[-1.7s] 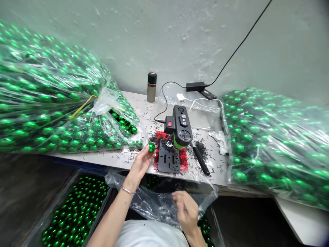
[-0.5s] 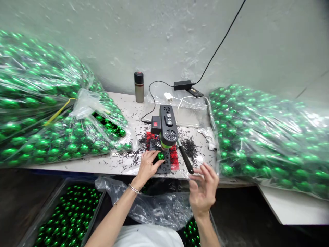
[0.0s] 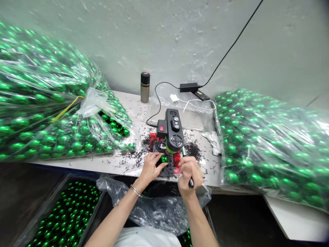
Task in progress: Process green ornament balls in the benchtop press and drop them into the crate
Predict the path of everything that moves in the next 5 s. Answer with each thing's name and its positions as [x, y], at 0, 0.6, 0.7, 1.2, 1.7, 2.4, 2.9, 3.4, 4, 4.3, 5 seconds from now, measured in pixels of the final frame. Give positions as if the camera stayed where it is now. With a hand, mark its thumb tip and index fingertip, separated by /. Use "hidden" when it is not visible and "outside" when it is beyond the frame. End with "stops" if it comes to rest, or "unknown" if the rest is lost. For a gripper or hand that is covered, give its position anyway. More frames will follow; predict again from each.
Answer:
green ornament ball: [164, 159] [164, 159] [165, 159] [159, 186] hidden hidden hidden hidden hidden hidden hidden
green ornament ball: hidden hidden hidden hidden hidden [143, 153] [154, 157] [162, 158] stops
black press lever: [189, 176] [176, 175] [179, 176] [190, 173] [189, 173] [190, 173] [192, 172] [191, 174] [191, 174] [191, 174] [187, 177]
left hand: [166, 162]/[165, 155] [166, 163]/[165, 155] [166, 162]/[165, 155] [162, 191]/[163, 174] [129, 134]/[131, 133] [144, 152]/[145, 151] [155, 155]/[155, 156] [165, 161]/[164, 154] stops
right hand: [186, 167]/[179, 172] [177, 173]/[171, 175] [178, 173]/[172, 176] [188, 160]/[182, 173] [185, 162]/[181, 174] [186, 162]/[182, 175] [187, 161]/[183, 173] [187, 162]/[182, 174] [186, 162]/[181, 174] [186, 163]/[181, 174] [183, 168]/[177, 176]

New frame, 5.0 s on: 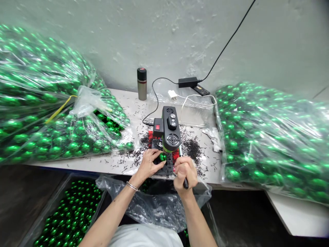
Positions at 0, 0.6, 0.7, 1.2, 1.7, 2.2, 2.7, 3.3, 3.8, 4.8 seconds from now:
green ornament ball: [163, 157] [163, 157] [162, 157] [163, 157] [160, 155] [154, 191] hidden hidden hidden hidden
green ornament ball: [130, 145] [130, 145] [130, 145] [130, 145] [130, 145] [130, 145] [130, 146] [130, 144] [139, 145] [163, 157]
black press lever: [185, 176] [180, 177] [180, 177] [180, 177] [191, 170] [191, 172] [189, 172] [186, 173] [185, 173] [182, 175]
left hand: [164, 160]/[164, 154] [164, 161]/[164, 154] [164, 161]/[164, 154] [164, 160]/[163, 154] [161, 159]/[160, 153] [154, 198]/[156, 181] [131, 140]/[134, 140] [131, 148]/[132, 143] [138, 144]/[141, 145] [164, 160]/[164, 153]
right hand: [181, 167]/[175, 175] [179, 171]/[172, 175] [179, 172]/[172, 175] [178, 172]/[172, 174] [185, 160]/[179, 172] [184, 159]/[179, 172] [184, 161]/[178, 173] [182, 162]/[177, 173] [182, 163]/[176, 174] [179, 168]/[173, 174]

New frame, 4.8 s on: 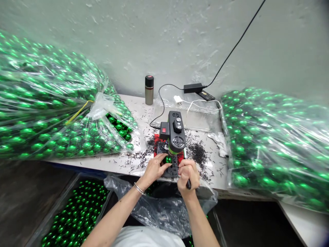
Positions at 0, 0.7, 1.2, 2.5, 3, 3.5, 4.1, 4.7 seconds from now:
green ornament ball: [168, 160] [169, 160] [158, 197] [192, 208] hidden hidden hidden hidden
green ornament ball: hidden hidden hidden [132, 142] [134, 141] [144, 151] [164, 177] [159, 160]
black press lever: [188, 177] [184, 179] [192, 174] [195, 166] stops
left hand: [170, 163]/[169, 155] [170, 162]/[169, 155] [152, 168]/[153, 160] [171, 196]/[173, 174] [136, 142]/[137, 138] [148, 156]/[148, 146] [160, 181]/[162, 169] [162, 162]/[160, 155]
right hand: [185, 169]/[179, 175] [184, 171]/[178, 176] [189, 161]/[184, 174] [180, 203]/[186, 190] [170, 189]/[174, 184] [176, 202]/[172, 194] [162, 182]/[167, 171] [171, 187]/[169, 178]

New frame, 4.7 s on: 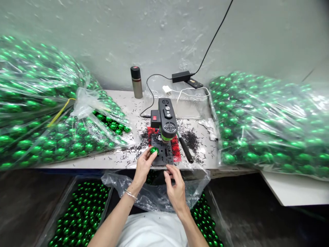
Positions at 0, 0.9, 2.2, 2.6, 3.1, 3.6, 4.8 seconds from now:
green ornament ball: [154, 151] [163, 150] [163, 171] hidden hidden hidden hidden
green ornament ball: hidden hidden hidden hidden [130, 129] [149, 146] [163, 150]
black press lever: [186, 150] [187, 154] [188, 157] [185, 159] [184, 159] [184, 158] [180, 162]
left hand: [156, 152]/[154, 147] [164, 152]/[163, 146] [164, 176]/[165, 163] [136, 145]/[139, 141] [136, 127]/[131, 130] [148, 144]/[149, 143] [164, 152]/[163, 146]
right hand: [167, 173]/[165, 166] [175, 152]/[174, 144] [181, 147]/[178, 158] [180, 150]/[176, 160] [179, 150]/[176, 160] [179, 150]/[176, 160] [177, 156]/[173, 163]

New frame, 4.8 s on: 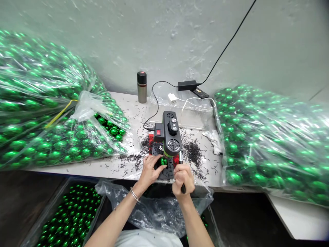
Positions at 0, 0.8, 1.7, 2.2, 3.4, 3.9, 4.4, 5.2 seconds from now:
green ornament ball: hidden hidden hidden [129, 143] [163, 161] [164, 162] [159, 186] hidden
green ornament ball: hidden hidden hidden hidden [129, 136] [129, 136] [129, 136] [134, 142]
black press lever: [182, 181] [181, 182] [190, 177] [189, 176] [181, 181] [177, 181] [192, 176] [189, 178]
left hand: [164, 164]/[164, 157] [165, 163]/[164, 156] [130, 128]/[128, 124] [131, 142]/[132, 140] [164, 163]/[164, 156] [164, 164]/[164, 157] [162, 193]/[160, 178] [132, 140]/[134, 140]
right hand: [180, 174]/[175, 181] [180, 174]/[174, 180] [186, 164]/[181, 177] [185, 165]/[181, 178] [179, 175]/[174, 180] [175, 176]/[170, 179] [187, 162]/[183, 174] [183, 167]/[180, 180]

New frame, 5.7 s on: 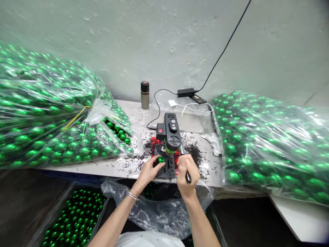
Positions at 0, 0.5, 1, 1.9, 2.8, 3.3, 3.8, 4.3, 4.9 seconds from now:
green ornament ball: hidden hidden hidden hidden [130, 142] [133, 143] [146, 157] [155, 157] [164, 161]
black press lever: [187, 171] [186, 172] [185, 174] [177, 176] [188, 170] [186, 172] stops
left hand: [163, 162]/[162, 156] [165, 166]/[165, 159] [167, 164]/[165, 158] [167, 164]/[166, 158] [131, 143]/[131, 141] [137, 145]/[137, 140] [142, 155]/[148, 157] [157, 158]/[155, 152] [165, 164]/[163, 157]
right hand: [182, 161]/[176, 170] [182, 162]/[177, 173] [181, 165]/[177, 175] [176, 172]/[172, 176] [183, 160]/[179, 169] [182, 162]/[178, 171] [182, 162]/[180, 174] [182, 163]/[178, 172] [182, 162]/[177, 169]

